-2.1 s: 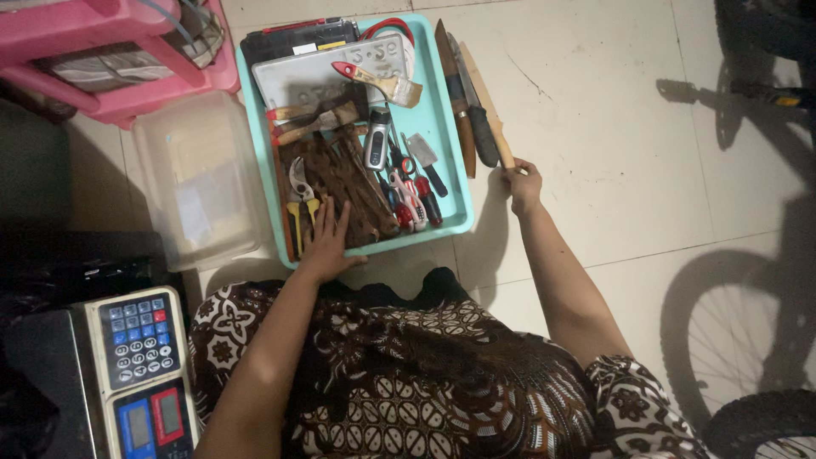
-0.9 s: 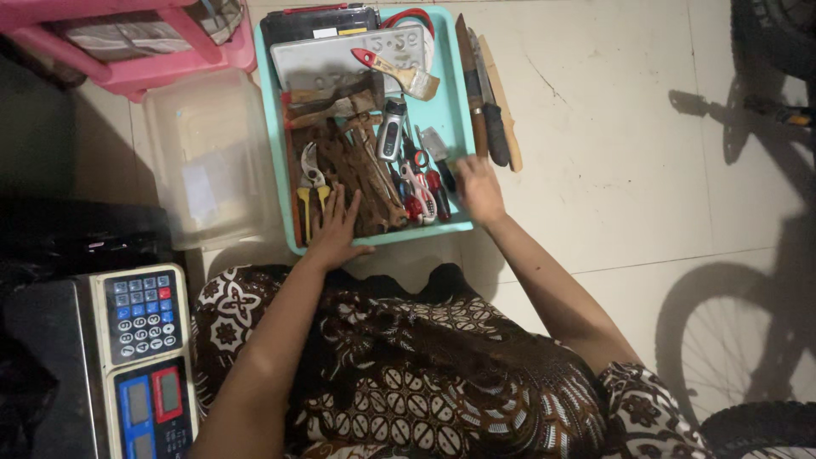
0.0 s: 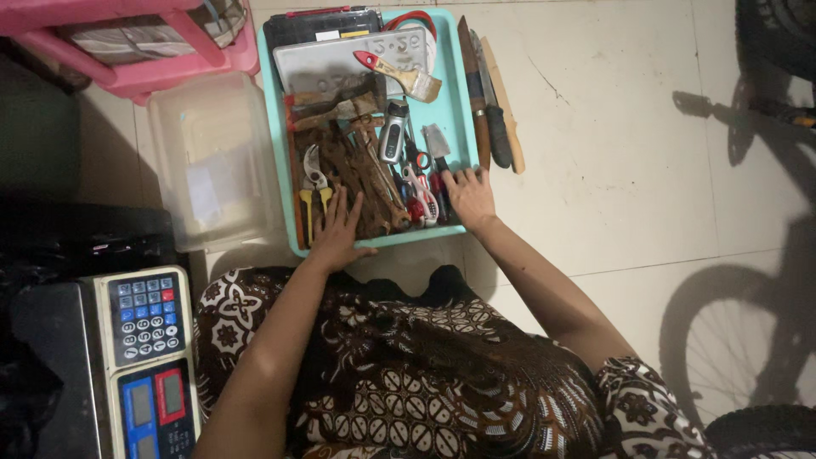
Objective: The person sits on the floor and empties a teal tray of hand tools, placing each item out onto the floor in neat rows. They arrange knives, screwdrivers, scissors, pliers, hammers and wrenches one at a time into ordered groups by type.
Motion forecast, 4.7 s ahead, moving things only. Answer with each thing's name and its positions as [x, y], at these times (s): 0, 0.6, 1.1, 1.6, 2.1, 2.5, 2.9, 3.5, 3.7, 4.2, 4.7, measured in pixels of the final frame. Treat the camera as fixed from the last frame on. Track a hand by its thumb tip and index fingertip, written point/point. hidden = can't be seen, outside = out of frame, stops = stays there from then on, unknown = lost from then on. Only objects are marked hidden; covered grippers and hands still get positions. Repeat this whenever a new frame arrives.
small black-handled cleaver: [439, 154] [440, 153] [434, 152] [459, 142] [521, 122] [521, 124] [522, 124] [531, 127] [531, 127] [531, 130] [526, 132]
right hand: [457, 190]/[448, 173] [456, 182]/[451, 174] [456, 182]/[456, 172] [492, 144]/[488, 150] [537, 146]/[520, 146] [534, 146]/[525, 147] [529, 150]/[533, 146] [536, 161]/[544, 153] [536, 161]/[546, 153] [522, 169]/[545, 153] [522, 170]/[531, 160]

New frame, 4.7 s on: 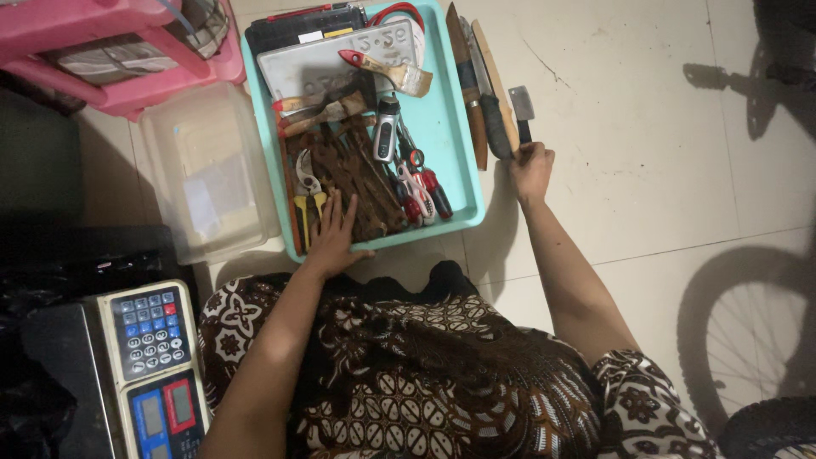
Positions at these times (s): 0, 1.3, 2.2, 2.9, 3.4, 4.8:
long screwdriver with red and white handle: [413, 182] [413, 182] [413, 182] [422, 182] [422, 184] [503, 116]
left hand: [373, 257]/[353, 195] [362, 264]/[311, 202] stops
right hand: [516, 159]/[525, 148] [450, 206]/[444, 192] [435, 213]/[434, 201] [437, 215]/[432, 190] [429, 218]/[435, 195] [558, 109]/[549, 112]

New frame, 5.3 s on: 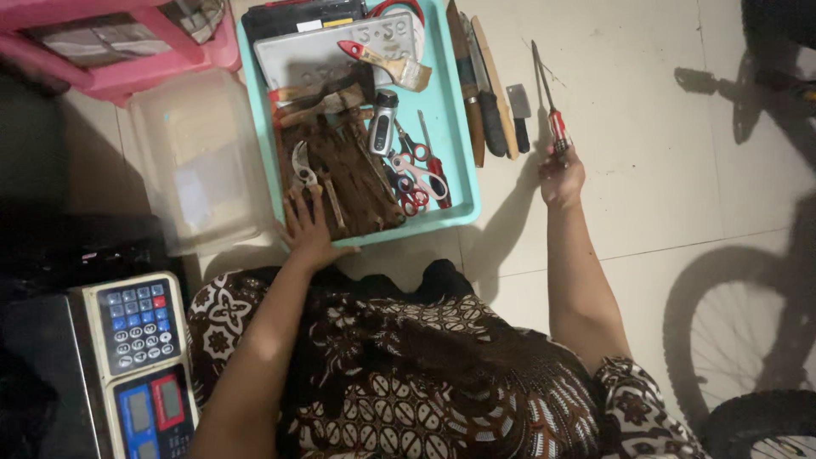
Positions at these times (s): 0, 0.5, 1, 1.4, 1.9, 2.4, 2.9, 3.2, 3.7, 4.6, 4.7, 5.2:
long screwdriver with red and white handle: [555, 112] [540, 115] [528, 108] stops
right hand: [573, 144]/[558, 142] [550, 154]/[559, 146] [537, 148]/[547, 146] [536, 152]/[551, 146] [536, 151]/[554, 145] [451, 186]/[453, 171] [431, 200]/[445, 165] [432, 203]/[443, 160] [434, 198]/[445, 174] [440, 203]/[449, 164] [440, 203]/[450, 164] [458, 181]/[474, 160]

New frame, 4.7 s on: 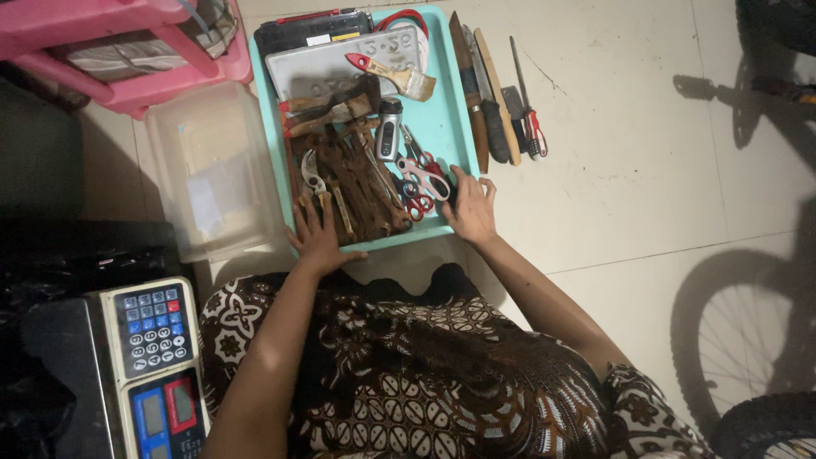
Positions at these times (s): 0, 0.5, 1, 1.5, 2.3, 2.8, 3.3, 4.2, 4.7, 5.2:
screwdriver with red and black handle: [433, 170] [446, 163] [498, 118] [557, 126] [548, 114] [554, 113] [556, 114] [554, 118] [546, 115] [546, 115]
left hand: [367, 260]/[325, 195] [366, 259]/[323, 194] [366, 259]/[324, 194] [370, 259]/[327, 194] [371, 257]/[319, 198] [373, 256]/[319, 199] [374, 259]/[320, 199] [373, 261]/[322, 198] [372, 258]/[319, 197] [362, 246]/[308, 201]
right hand: [446, 206]/[455, 168] [463, 184]/[479, 163] [540, 126]/[543, 126] [584, 150]/[583, 145] [561, 152]/[567, 142] [560, 154]/[565, 138] [563, 151]/[558, 142] [570, 147]/[572, 127] [543, 138]/[546, 125] [457, 193]/[450, 176]

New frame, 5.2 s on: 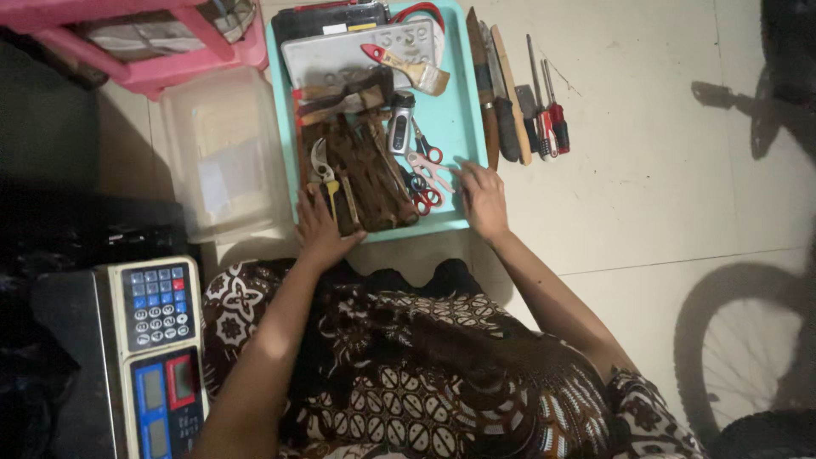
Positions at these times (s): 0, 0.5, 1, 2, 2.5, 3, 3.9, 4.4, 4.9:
pink-handled scissors: [426, 167] [426, 167] [426, 167] [435, 171] [477, 160] [577, 130] [595, 119] [593, 115] [586, 118]
left hand: [364, 236]/[313, 187] [347, 229]/[292, 211] [338, 235]/[291, 209] [358, 246]/[312, 201] [357, 239]/[310, 197] [363, 238]/[315, 198] [366, 238]/[320, 197] stops
right hand: [463, 188]/[457, 170] [458, 202]/[451, 180] [461, 220]/[450, 191] [461, 186]/[461, 189] [520, 158]/[514, 155] [625, 156]/[616, 154] [609, 147]/[629, 151] [592, 161]/[596, 145] [574, 148]/[581, 139]

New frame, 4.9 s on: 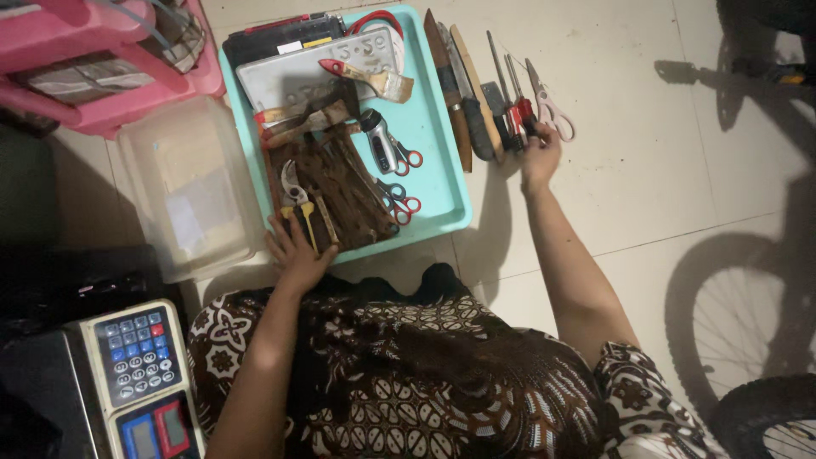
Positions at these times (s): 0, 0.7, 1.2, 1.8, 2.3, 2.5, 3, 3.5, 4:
small red-handled scissors: [402, 205] [402, 205] [402, 205] [405, 208] [409, 209] [410, 210] [417, 217] [503, 141] [571, 128]
right hand: [533, 137]/[538, 127] [435, 205]/[420, 194] [423, 206]/[416, 200] [405, 242]/[399, 223] [406, 240]/[408, 216] [405, 227]/[415, 217] [423, 225]/[424, 211] [506, 152]/[511, 143] [576, 143]/[582, 142]

